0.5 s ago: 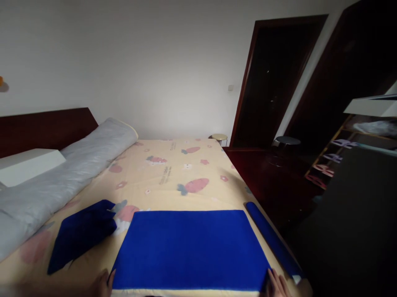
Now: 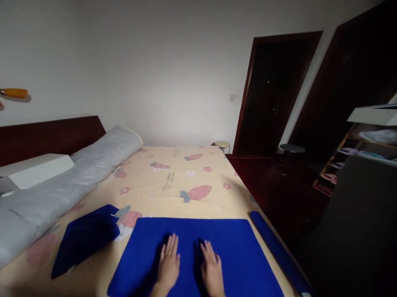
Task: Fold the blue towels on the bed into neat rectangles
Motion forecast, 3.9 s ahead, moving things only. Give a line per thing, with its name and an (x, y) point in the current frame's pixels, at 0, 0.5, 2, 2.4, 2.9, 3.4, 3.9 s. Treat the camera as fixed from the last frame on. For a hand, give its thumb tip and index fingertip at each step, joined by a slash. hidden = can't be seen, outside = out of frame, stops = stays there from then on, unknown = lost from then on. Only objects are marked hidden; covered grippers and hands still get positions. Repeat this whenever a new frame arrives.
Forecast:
left hand: (176, 258)/(179, 240) (128, 270)/(131, 256) (146, 272)/(143, 257) (174, 262)/(176, 246) (140, 263)/(137, 251) (189, 237)/(191, 225) (155, 224)/(150, 218)
right hand: (206, 264)/(200, 246) (258, 277)/(261, 263) (248, 287)/(249, 270) (206, 264)/(207, 249) (250, 273)/(255, 257) (197, 237)/(196, 228) (233, 233)/(237, 223)

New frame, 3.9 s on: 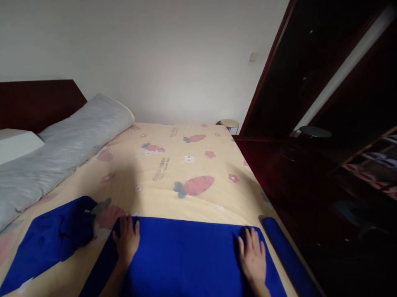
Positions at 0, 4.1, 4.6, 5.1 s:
left hand: (139, 223)/(133, 214) outside/(67, 295) (177, 281)/(182, 259) (135, 263)/(141, 245)

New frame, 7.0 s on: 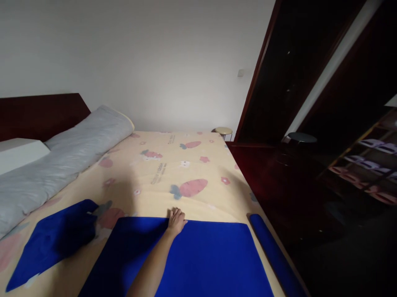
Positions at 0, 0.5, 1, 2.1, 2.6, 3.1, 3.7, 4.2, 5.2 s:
blue towel: (181, 259) (182, 248) (170, 224) (153, 246) (161, 245) (172, 227) (177, 228) (179, 246) (180, 251)
left hand: (186, 219)/(185, 218) (181, 212)/(182, 214) (113, 179)/(109, 183) outside outside (110, 187)/(116, 186) (142, 252)/(139, 260) (141, 293)/outside outside/(156, 276)

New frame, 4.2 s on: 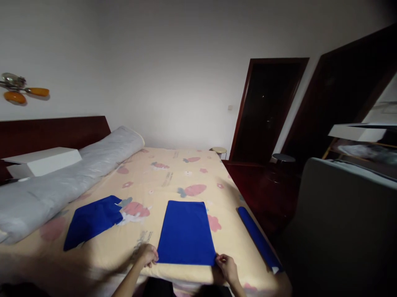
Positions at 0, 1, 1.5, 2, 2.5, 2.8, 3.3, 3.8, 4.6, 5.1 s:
left hand: (161, 255)/(157, 260) (169, 260)/(172, 244) (164, 263)/(168, 249) (176, 259)/(180, 244) (182, 250)/(187, 236) (180, 239)/(183, 226) (176, 212)/(176, 204) (172, 211)/(172, 204) unknown
right hand: (216, 259)/(217, 263) (198, 262)/(199, 248) (211, 266)/(212, 255) (195, 264)/(195, 251) (192, 254)/(191, 242) (196, 239)/(195, 230) (202, 214)/(205, 206) (207, 208)/(206, 207) stops

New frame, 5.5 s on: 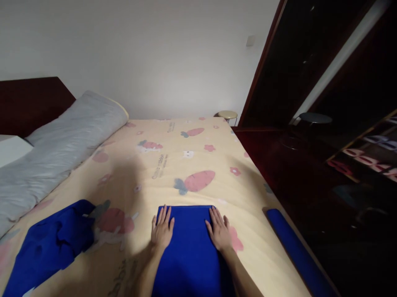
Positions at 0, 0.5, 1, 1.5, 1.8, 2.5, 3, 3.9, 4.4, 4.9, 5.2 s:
left hand: (173, 220)/(172, 207) (164, 285)/(166, 263) outside/(192, 296) outside outside outside outside/(148, 291) outside/(174, 296) outside/(170, 288) outside outside/(151, 296)
right hand: (205, 224)/(208, 210) (207, 291)/(205, 267) outside outside outside outside outside/(229, 291) outside outside/(218, 289) outside outside/(230, 294)

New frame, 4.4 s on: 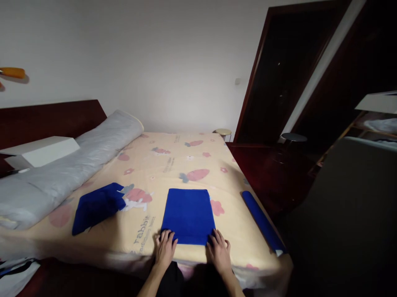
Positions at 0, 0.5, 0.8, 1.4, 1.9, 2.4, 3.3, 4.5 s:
left hand: (175, 240)/(176, 233) (167, 239)/(166, 239) (164, 238)/(164, 237) (176, 237)/(171, 232) (173, 242)/(176, 234) (165, 246)/(173, 237) (159, 239)/(163, 238) (183, 238)/(187, 233)
right hand: (209, 243)/(208, 235) (215, 239)/(215, 239) (216, 238)/(215, 238) (212, 244)/(209, 237) (184, 252)/(182, 238) (213, 248)/(207, 238) (218, 240)/(215, 238) (195, 244)/(191, 233)

